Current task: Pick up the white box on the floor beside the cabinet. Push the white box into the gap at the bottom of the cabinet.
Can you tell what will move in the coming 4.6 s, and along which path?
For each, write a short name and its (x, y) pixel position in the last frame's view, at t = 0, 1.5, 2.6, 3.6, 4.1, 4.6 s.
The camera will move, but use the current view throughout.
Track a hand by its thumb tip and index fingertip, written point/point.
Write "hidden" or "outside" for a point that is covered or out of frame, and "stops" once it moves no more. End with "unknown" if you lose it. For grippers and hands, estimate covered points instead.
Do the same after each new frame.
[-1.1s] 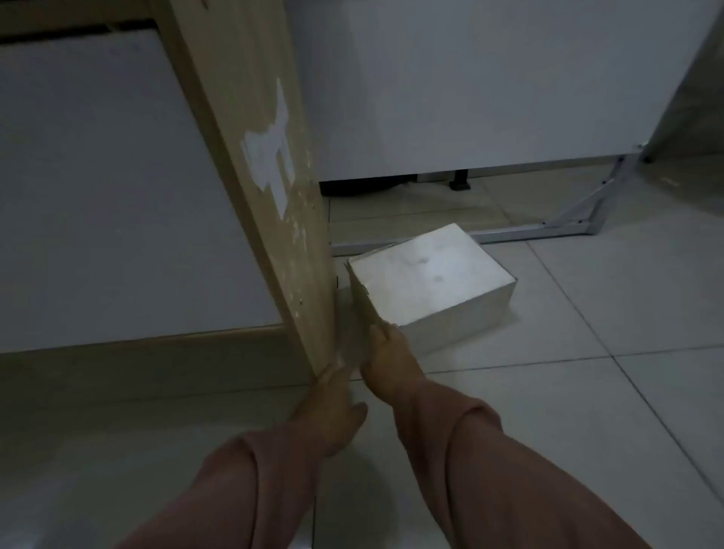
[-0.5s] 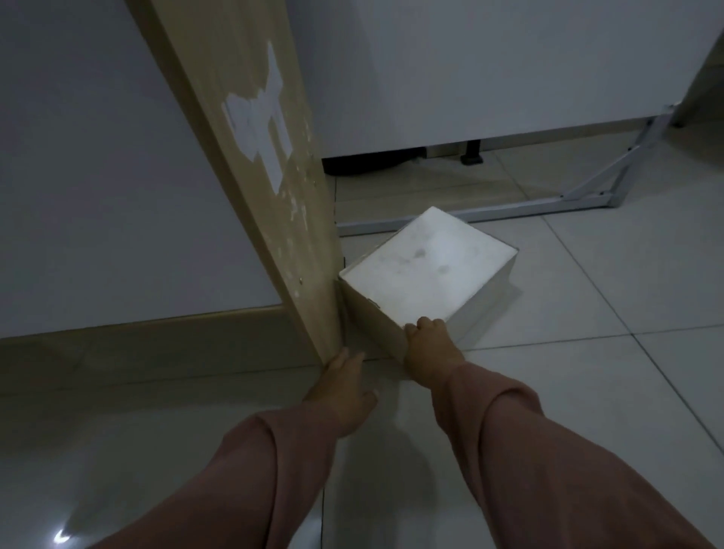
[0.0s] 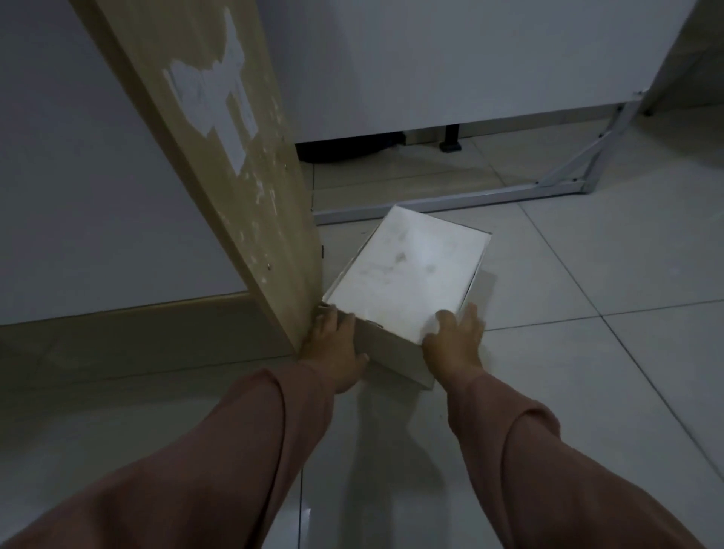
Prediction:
white cardboard box: (405, 285) (402, 315) (407, 313) (308, 523) outside outside
left hand: (367, 352)/(349, 308) (349, 338)/(355, 352) (331, 344)/(360, 355) outside unknown
right hand: (434, 334)/(434, 313) (474, 339)/(464, 341) (510, 337)/(494, 331) outside outside outside

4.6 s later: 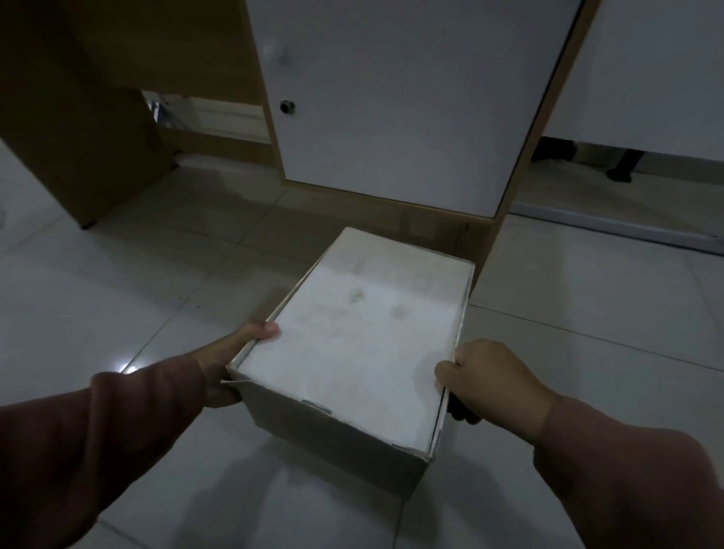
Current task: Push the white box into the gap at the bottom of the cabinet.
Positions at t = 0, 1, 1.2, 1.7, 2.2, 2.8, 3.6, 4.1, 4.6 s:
white cardboard box: (362, 349) (375, 352) (379, 352) (378, 346) (404, 293) (405, 279) (409, 266) (411, 263) (415, 252)
left hand: (281, 333)/(289, 348) (330, 357)/(332, 358) (340, 370)/(326, 325) (365, 409)/(358, 368) (394, 340)/(386, 310) (388, 360)/(387, 313) (381, 356)/(391, 302) (375, 344)/(377, 295) (382, 331)/(383, 280)
right hand: (446, 369)/(457, 404) (441, 388)/(436, 398) (417, 396)/(427, 358) (386, 427)/(384, 388) (413, 357)/(410, 330) (415, 367)/(423, 324) (415, 343)/(424, 314) (416, 339)/(429, 309) (422, 327)/(435, 296)

